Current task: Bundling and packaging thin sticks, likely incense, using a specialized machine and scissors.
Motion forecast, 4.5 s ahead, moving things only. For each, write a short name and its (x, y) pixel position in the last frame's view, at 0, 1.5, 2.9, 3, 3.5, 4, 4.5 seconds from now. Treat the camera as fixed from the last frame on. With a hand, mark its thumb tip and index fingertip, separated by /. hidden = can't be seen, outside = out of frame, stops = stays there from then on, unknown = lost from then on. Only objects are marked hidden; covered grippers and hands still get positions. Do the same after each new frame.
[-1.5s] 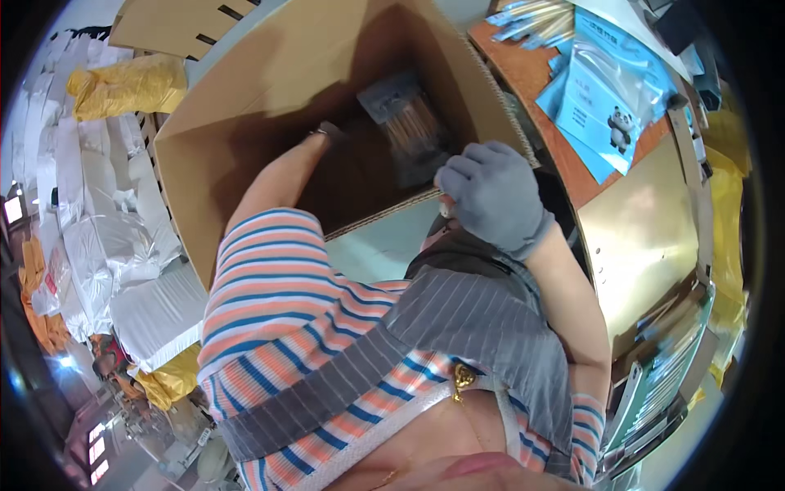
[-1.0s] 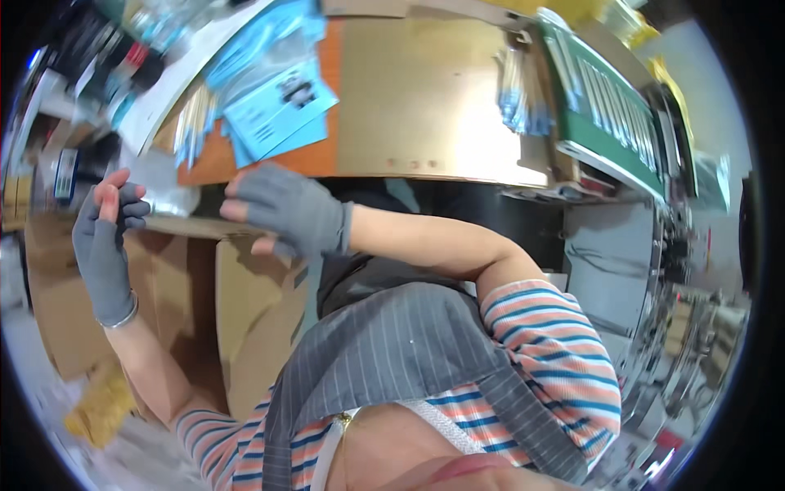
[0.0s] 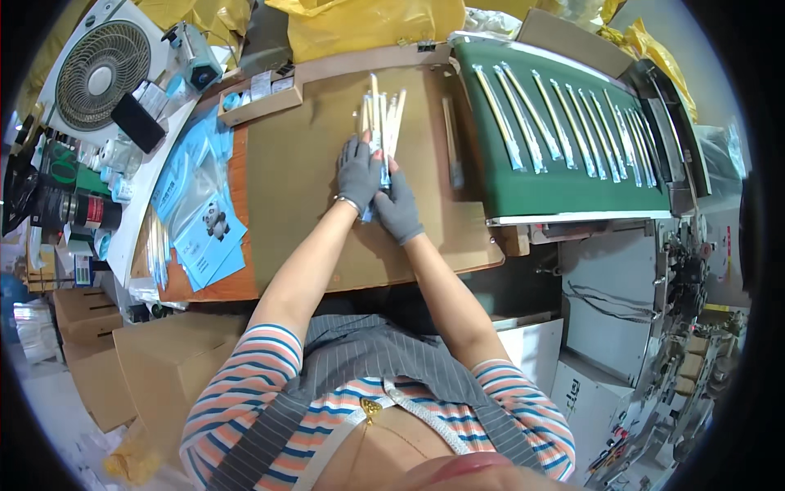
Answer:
bundle of wrapped bamboo sticks: (380, 133) (364, 157) stops
left hand: (384, 151)/(374, 131) (319, 162)/(310, 151) stops
right hand: (387, 188)/(399, 154) (427, 234)/(444, 216) stops

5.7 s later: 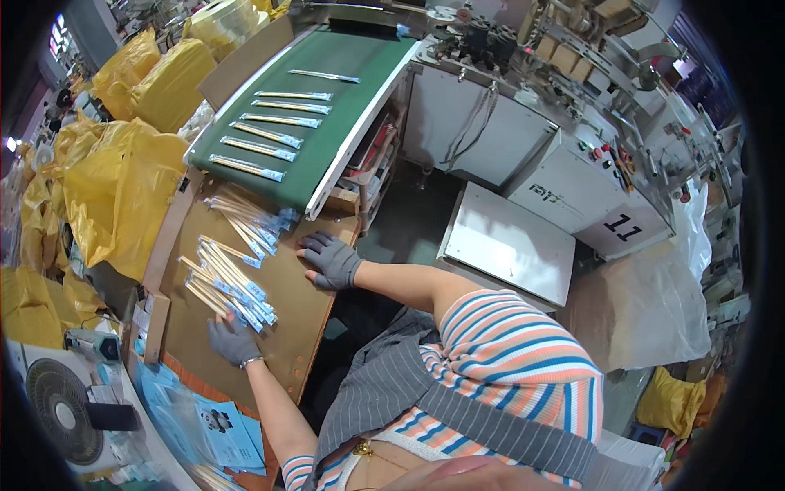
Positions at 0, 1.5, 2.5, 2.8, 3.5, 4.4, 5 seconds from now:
bundle of wrapped bamboo sticks: (227, 285) (241, 294) (219, 346) (313, 393) (321, 395) (335, 362) (338, 359)
blue panda-print plastic bag: (204, 430) (204, 430) (204, 430) (204, 430) (211, 432) (228, 364) (229, 346)
left hand: (228, 314)/(216, 316) (218, 282)/(228, 283) (254, 342)/(216, 332) (277, 384)/(278, 362) (220, 438)/(229, 437) (268, 347)/(264, 344) (273, 335)/(263, 330)
right hand: (311, 274)/(303, 253) (218, 278)/(219, 284) (224, 370)/(197, 332) (251, 377)/(257, 382) (255, 364)/(269, 365) (278, 335)/(281, 340) (277, 320)/(271, 323)

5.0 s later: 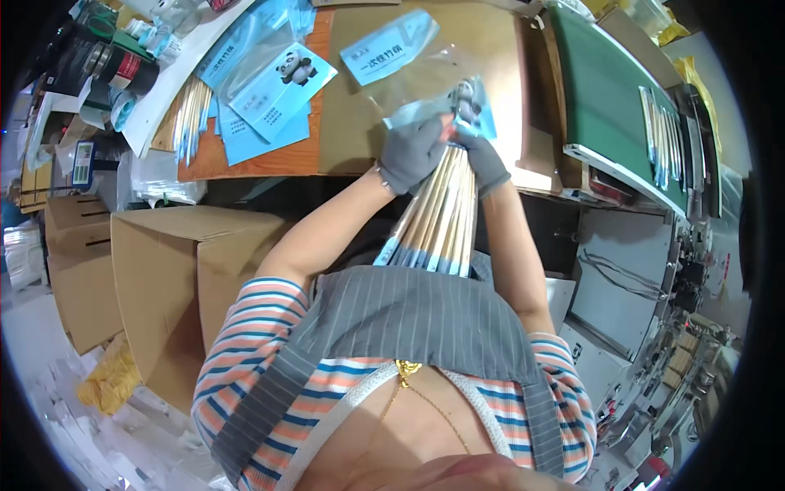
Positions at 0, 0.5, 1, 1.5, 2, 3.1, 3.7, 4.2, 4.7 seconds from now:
bundle of wrapped bamboo sticks: (438, 209) (431, 198) (444, 84) (384, 57) (376, 55) (343, 53) stops
blue panda-print plastic bag: (421, 81) (374, 141) (441, 59) (384, 60) (370, 55) (335, 52) stops
left hand: (447, 130)/(447, 118) (428, 181)/(430, 168) outside (352, 123)/(340, 115) (399, 89)/(399, 61) (436, 100)/(430, 79) (437, 103)/(432, 83) (422, 101)/(419, 82) (429, 103)/(424, 84)
right hand: (452, 128)/(439, 121) (471, 175)/(483, 171) outside (448, 138)/(454, 116) (437, 156)/(451, 133) (449, 186)/(455, 169) (484, 183)/(488, 168) (613, 371)/(607, 391) (577, 313)/(580, 315)

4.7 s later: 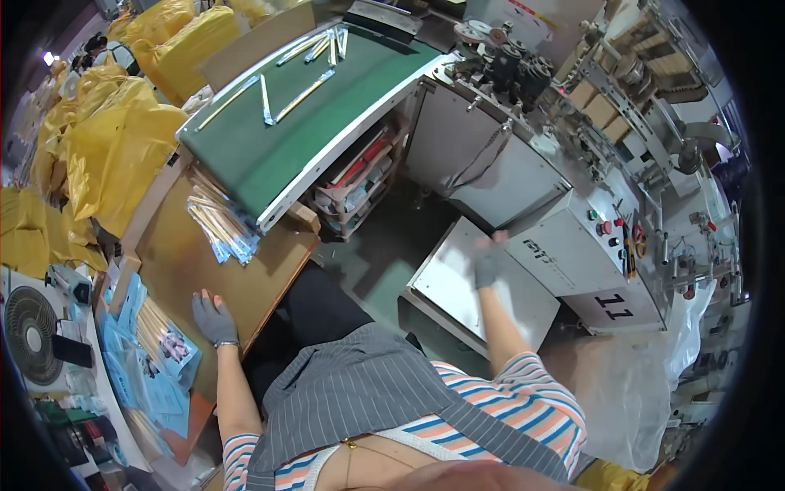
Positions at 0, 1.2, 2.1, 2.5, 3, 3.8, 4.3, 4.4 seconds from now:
linked strip of wrapped sticks: (265, 98) (260, 117) (225, 95) (185, 81) (185, 43) (189, 88) (178, 65) (193, 55)
single wrapped pair of sticks: hidden hidden hidden hidden hidden (71, 60) (84, 29) (70, 54)
left hand: (214, 299)/(201, 292) (228, 308)/(213, 300) (165, 52)/(193, 38) (89, 72)/(114, 57) (52, 85)/(66, 77) (67, 61)/(84, 33) (82, 25)/(109, 7) (73, 44)/(98, 26)
right hand: (483, 238)/(492, 230) (251, 141)/(263, 130) (271, 64)/(258, 64) (211, 38)/(210, 49) (162, 18)/(168, 36) (250, 50)/(249, 54) (125, 4)/(123, 21) (123, 4)/(122, 21)

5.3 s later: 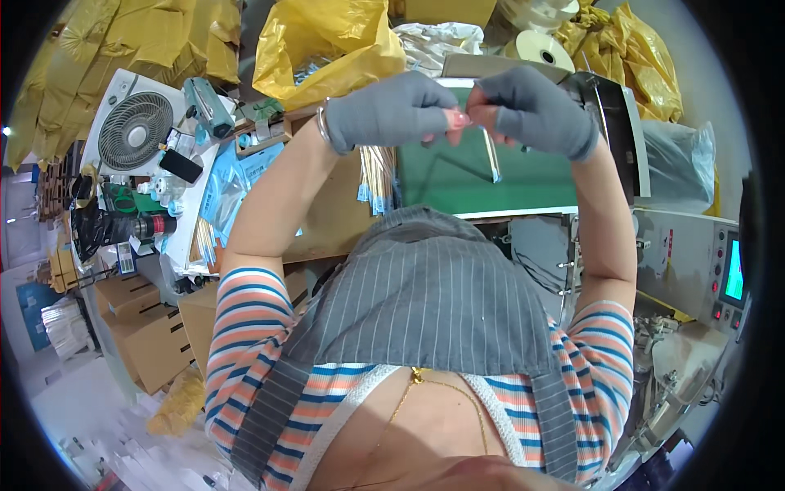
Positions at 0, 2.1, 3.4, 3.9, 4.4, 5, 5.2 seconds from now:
linked strip of wrapped sticks: (491, 153) (457, 164) stops
single wrapped pair of sticks: (448, 120) (583, 94) hidden hidden hidden hidden hidden
red and yellow scissors: hidden hidden hidden (563, 418) (558, 411) (526, 418) (561, 375)
left hand: (465, 124)/(451, 139) (306, 32)/(294, 31) (437, 149)/(432, 143) (479, 222)/(477, 216) (384, 276)/(378, 267) (490, 265)/(483, 259) (540, 212)/(540, 199)
right hand: (481, 114)/(477, 121) (647, 119)/(641, 107) (673, 422)/(671, 417) (482, 399)/(474, 399) (545, 405)/(541, 406) (516, 411)/(512, 409) (527, 359)/(531, 353)

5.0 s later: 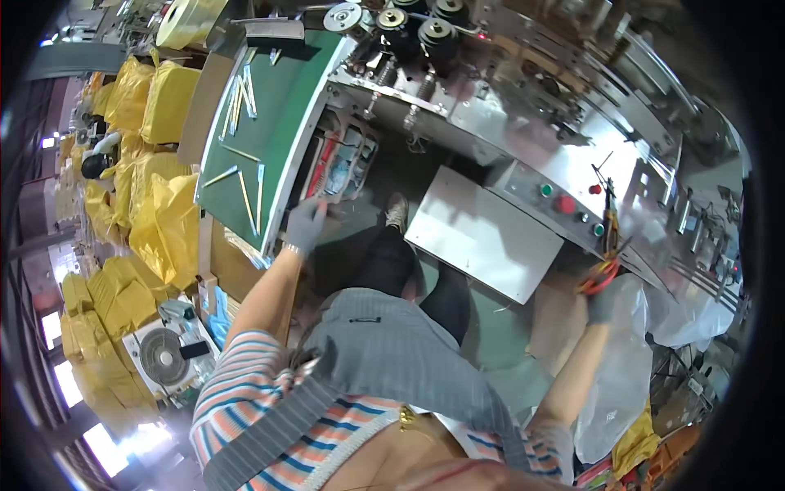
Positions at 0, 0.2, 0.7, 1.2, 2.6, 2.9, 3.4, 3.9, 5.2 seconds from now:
red and yellow scissors: (605, 268) (464, 203) (399, 73) (398, 59) (358, 61) (409, 72) (401, 63) (409, 67) (408, 62)
left hand: (325, 205)/(323, 207) (322, 116)/(315, 110) (325, 109)/(302, 90) unknown
right hand: (601, 264)/(596, 267) (463, 224)/(474, 208) (401, 92)/(411, 109) (402, 78)/(422, 108) (420, 123)/(404, 160) (417, 93)/(435, 120) (403, 73)/(430, 112) (410, 79)/(434, 109) (407, 70)/(439, 110)

